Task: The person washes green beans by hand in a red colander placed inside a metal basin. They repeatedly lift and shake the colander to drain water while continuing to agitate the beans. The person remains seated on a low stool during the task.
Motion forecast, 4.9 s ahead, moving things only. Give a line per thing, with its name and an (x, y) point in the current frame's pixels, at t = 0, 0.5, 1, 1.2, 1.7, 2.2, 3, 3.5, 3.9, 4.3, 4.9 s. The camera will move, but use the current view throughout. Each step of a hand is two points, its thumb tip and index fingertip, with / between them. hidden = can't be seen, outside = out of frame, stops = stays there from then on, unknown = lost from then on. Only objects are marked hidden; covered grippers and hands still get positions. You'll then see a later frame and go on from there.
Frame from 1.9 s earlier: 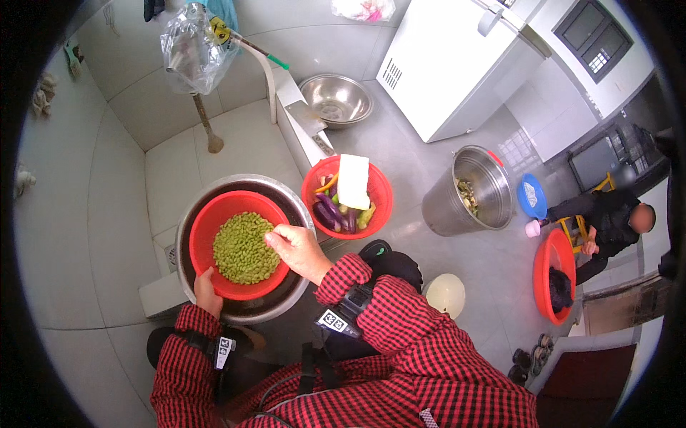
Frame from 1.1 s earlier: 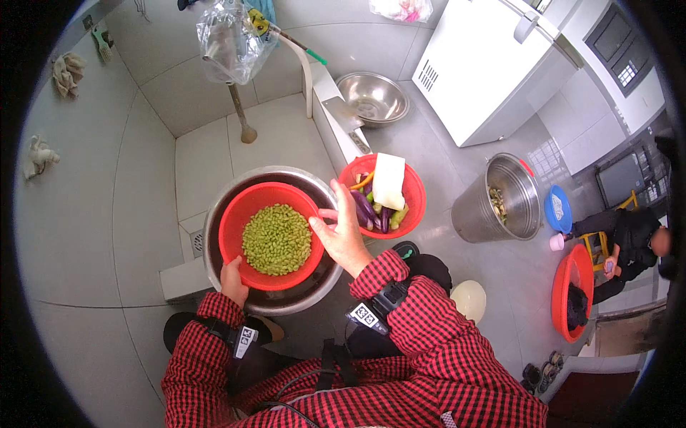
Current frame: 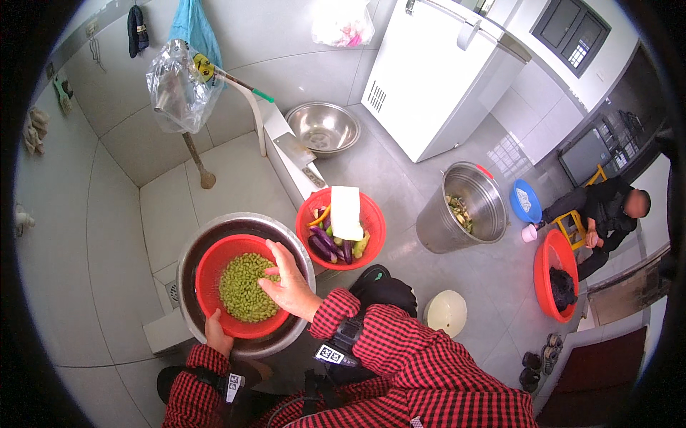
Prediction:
right hand: (262, 280)/(270, 240) (275, 270)/(287, 234) (271, 274)/(282, 241) (272, 276)/(282, 247) (270, 279)/(276, 257) (268, 286)/(269, 274) (266, 288)/(266, 278) stops

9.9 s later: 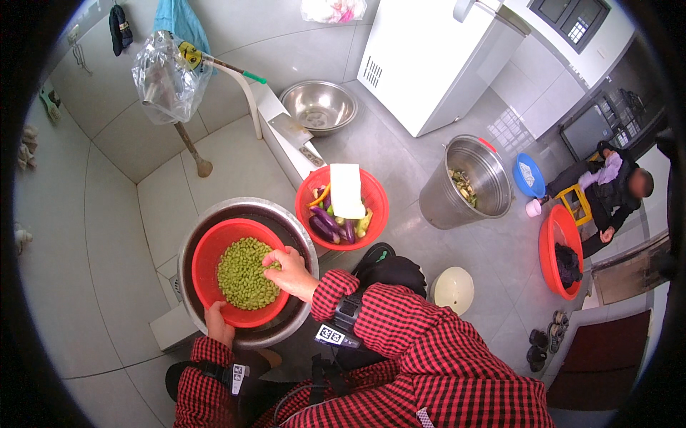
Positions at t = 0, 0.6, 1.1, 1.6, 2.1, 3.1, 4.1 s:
right hand: (266, 273)/(266, 265) (263, 272)/(264, 263) (258, 275)/(261, 265) (255, 275)/(260, 262) (259, 275)/(265, 262) (277, 267)/(280, 257) (268, 274)/(268, 263)

